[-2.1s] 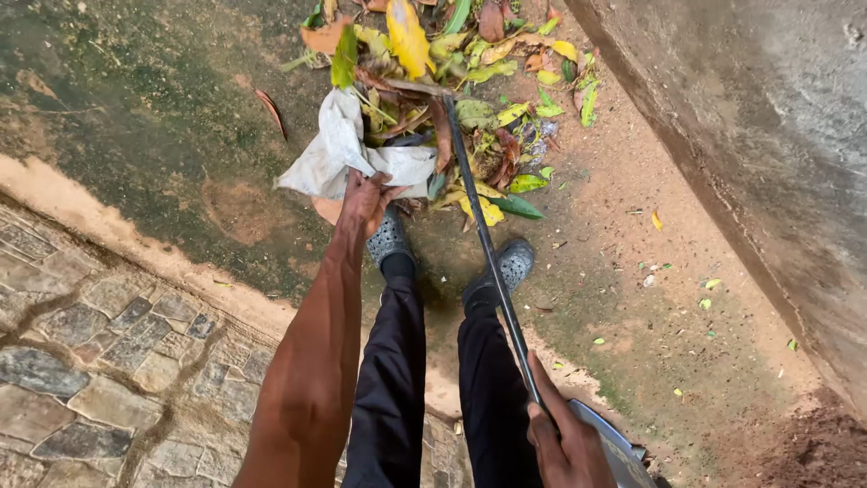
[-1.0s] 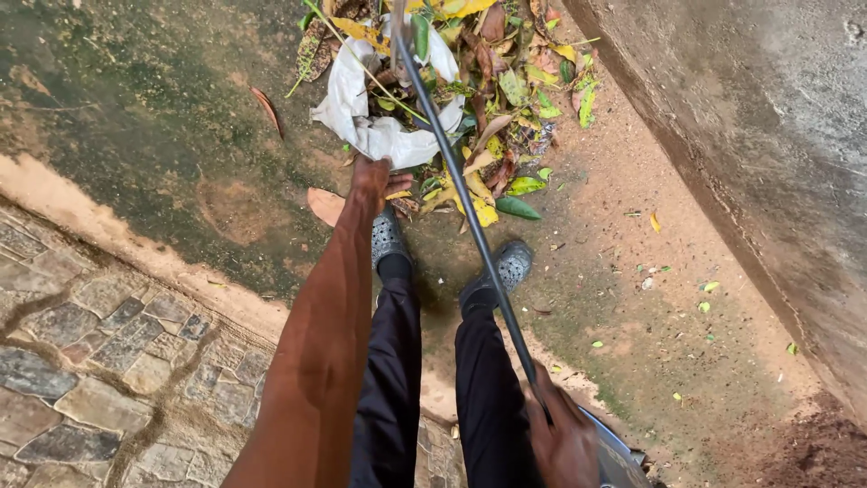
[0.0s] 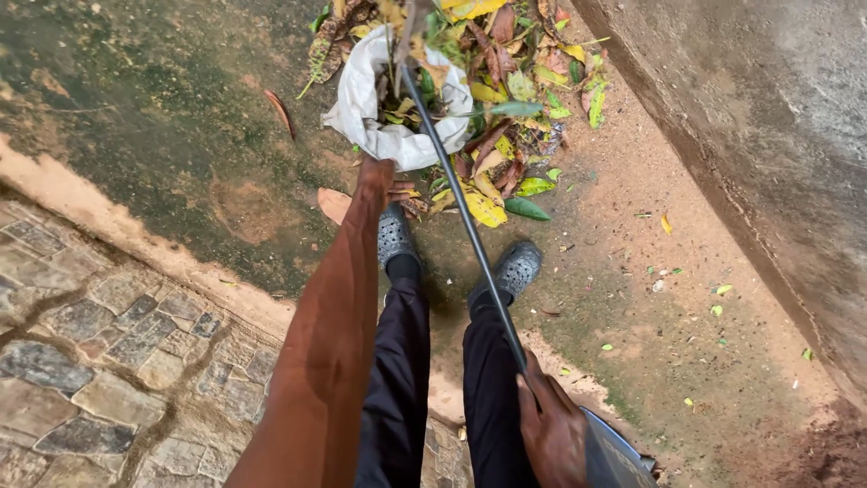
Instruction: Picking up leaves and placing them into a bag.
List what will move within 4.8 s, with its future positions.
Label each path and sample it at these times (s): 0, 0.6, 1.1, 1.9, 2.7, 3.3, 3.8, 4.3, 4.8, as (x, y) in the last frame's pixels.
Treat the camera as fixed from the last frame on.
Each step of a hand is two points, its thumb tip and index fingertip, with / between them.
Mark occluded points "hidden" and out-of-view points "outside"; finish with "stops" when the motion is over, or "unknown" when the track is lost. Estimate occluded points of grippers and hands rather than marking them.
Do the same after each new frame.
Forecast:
white woven sack: (398, 100) (365, 149) (378, 178) (379, 188) (402, 112) (409, 113) (414, 112) (406, 112) (400, 112)
black-handled rake: (474, 237) (521, 179) (514, 159) (470, 275) (494, 251) (489, 243) (527, 191) (483, 211) (466, 230)
left hand: (392, 161)/(386, 159) (369, 170)/(367, 171) (387, 173)/(382, 178) (410, 181)/(395, 178) (415, 138)/(397, 128) (402, 154)/(394, 153) (399, 153)/(398, 149) (393, 156)/(380, 147) (393, 162)/(391, 160)
right hand: (522, 383)/(525, 349) (570, 308)/(575, 262) (512, 151)/(495, 120) (491, 332)/(491, 295) (526, 380)/(533, 338) (539, 366)/(530, 355) (583, 373)/(582, 403) (549, 368)/(553, 405) (522, 342)/(535, 383)

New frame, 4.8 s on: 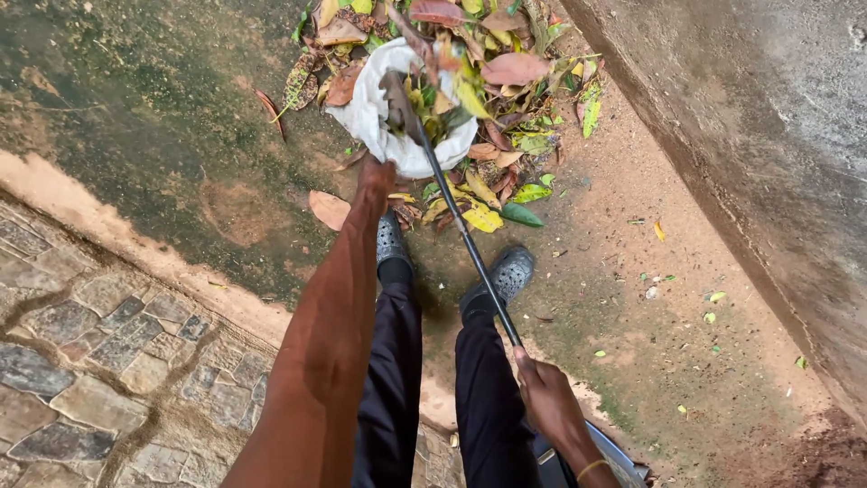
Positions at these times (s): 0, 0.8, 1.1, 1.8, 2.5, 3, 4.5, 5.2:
white woven sack: (401, 111) (404, 105) (402, 107) (391, 87) outside outside outside outside
black-handled rake: (466, 237) (470, 222) (497, 218) (538, 197) (524, 184) (475, 122) (667, 435) (564, 229)
left hand: (393, 163)/(391, 161) (387, 162)/(385, 155) (387, 165)/(380, 157) (361, 129)/(345, 120) outside outside (662, 454)/(663, 428) (540, 196)/(541, 194)
right hand: (521, 354)/(533, 397) (519, 334)/(530, 371) (551, 400)/(558, 441) (563, 407)/(559, 436) (549, 352)/(550, 388) (523, 303)/(516, 342) outside (638, 368)/(629, 322)

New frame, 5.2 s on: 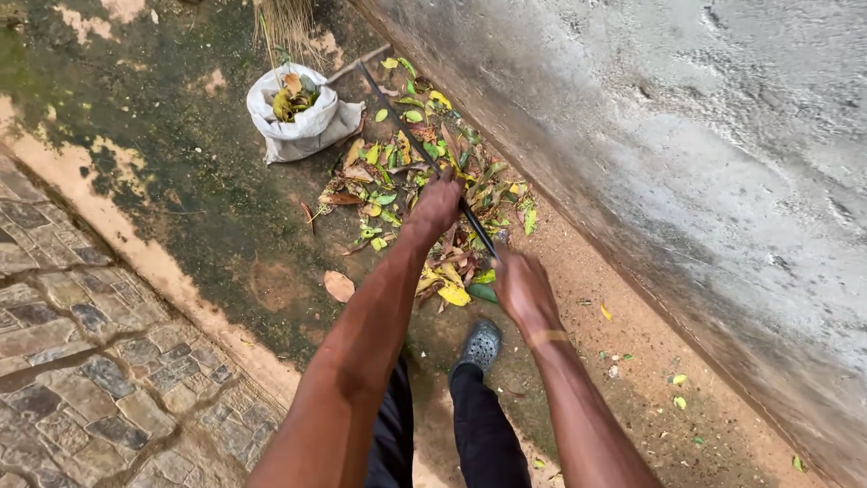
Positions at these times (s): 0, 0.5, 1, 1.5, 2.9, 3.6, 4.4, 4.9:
black-handled rake: (458, 201) (472, 225) (458, 223) (503, 318) (432, 342) (473, 319) (489, 363) (589, 446)
left hand: (455, 200)/(455, 199) (484, 265)/(490, 247) (461, 250)/(467, 236) (520, 363)/(522, 343) (441, 345)/(444, 334) (472, 315)/(463, 301) (449, 343)/(448, 335) (509, 390)/(499, 401)
right hand: (500, 263)/(496, 243) (513, 309)/(513, 290) (504, 316)/(505, 293) (583, 435)/(572, 405) (506, 409)/(499, 387) (510, 350)/(537, 367) (460, 416)/(474, 415) outside

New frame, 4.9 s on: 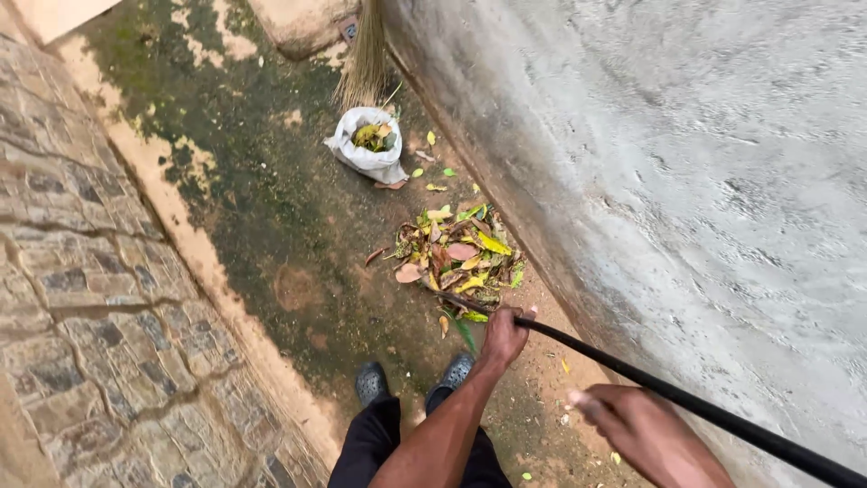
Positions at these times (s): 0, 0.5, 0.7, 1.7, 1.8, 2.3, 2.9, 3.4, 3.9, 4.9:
black-handled rake: (583, 348) (600, 337) (574, 296) (548, 229) (547, 227) (541, 239) (542, 243) (575, 279) (600, 296) (676, 285)
left hand: (532, 311)/(522, 324) (559, 274)/(542, 278) (542, 233)/(537, 240) (537, 180)/(537, 181) (550, 171)/(559, 169) (543, 176)/(566, 147) (601, 220)/(586, 215) (686, 324)/(645, 329) (663, 321)/(668, 323) (651, 291)/(658, 289)
right hand: (567, 410)/(568, 402) (663, 288)/(654, 285) (578, 180)/(573, 183) (546, 112)/(543, 127) (548, 128)/(545, 143) (553, 186)/(551, 196) (527, 249)/(524, 245) (558, 305)/(562, 287) (667, 323)/(668, 310) (795, 271)/(811, 283)

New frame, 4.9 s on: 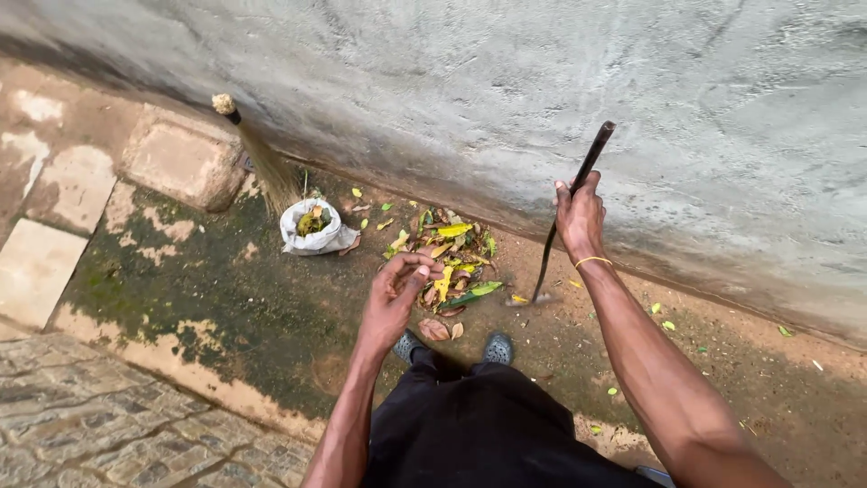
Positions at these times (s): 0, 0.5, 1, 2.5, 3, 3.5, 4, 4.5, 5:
black-handled rake: (564, 214) (600, 205) (524, 302) stops
handful of green and brown leaves: hidden hidden hidden hidden hidden hidden (407, 236) (397, 220) (315, 180)
left hand: (424, 271)/(432, 265) (443, 292)/(450, 290) (372, 340)/(379, 341) (303, 255)/(308, 258) (341, 272)/(344, 274) (350, 255)/(355, 257) (348, 251)/(352, 255) (342, 245)/(347, 249) (320, 231)/(324, 231)
right hand: (558, 180)/(576, 180) (608, 194)/(618, 184) (555, 290)/(546, 278) (391, 261)/(399, 254) (387, 283)/(410, 257) (394, 251)/(405, 223) (411, 248)/(412, 243) (404, 231)/(408, 222) (321, 194)/(325, 185)

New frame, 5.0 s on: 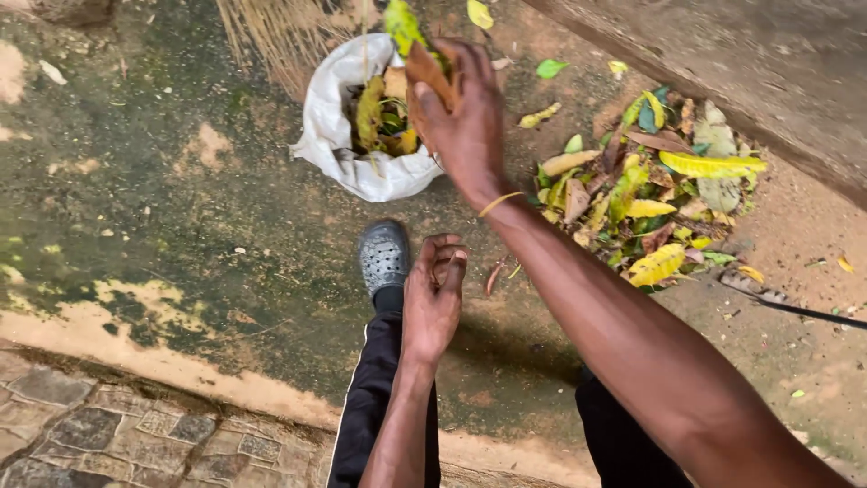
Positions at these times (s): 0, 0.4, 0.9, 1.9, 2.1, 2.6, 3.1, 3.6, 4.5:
handful of green and brown leaves: (420, 57) (394, 123) (391, 137) (391, 137) (391, 137) (391, 137) (391, 137) (391, 137) hidden
handful of yellow and brown leaves: hidden hidden hidden hidden hidden (648, 150) (632, 157) (629, 114) (431, 166)
left hand: (456, 260)/(455, 240) (409, 221)/(397, 201) (410, 225)/(399, 205) (593, 314)/(594, 286) (592, 316)/(591, 290) (592, 317)/(588, 291) (586, 316)/(582, 289) (505, 284)/(506, 253) (434, 240)/(420, 215)
right hand: (421, 89)/(435, 51) (413, 159)/(388, 158) (411, 181)/(376, 126) (669, 188)/(751, 151) (668, 165)/(745, 140) (603, 161)/(688, 136) (654, 185)/(666, 149) (634, 153)/(667, 110) (470, 164)/(437, 132)

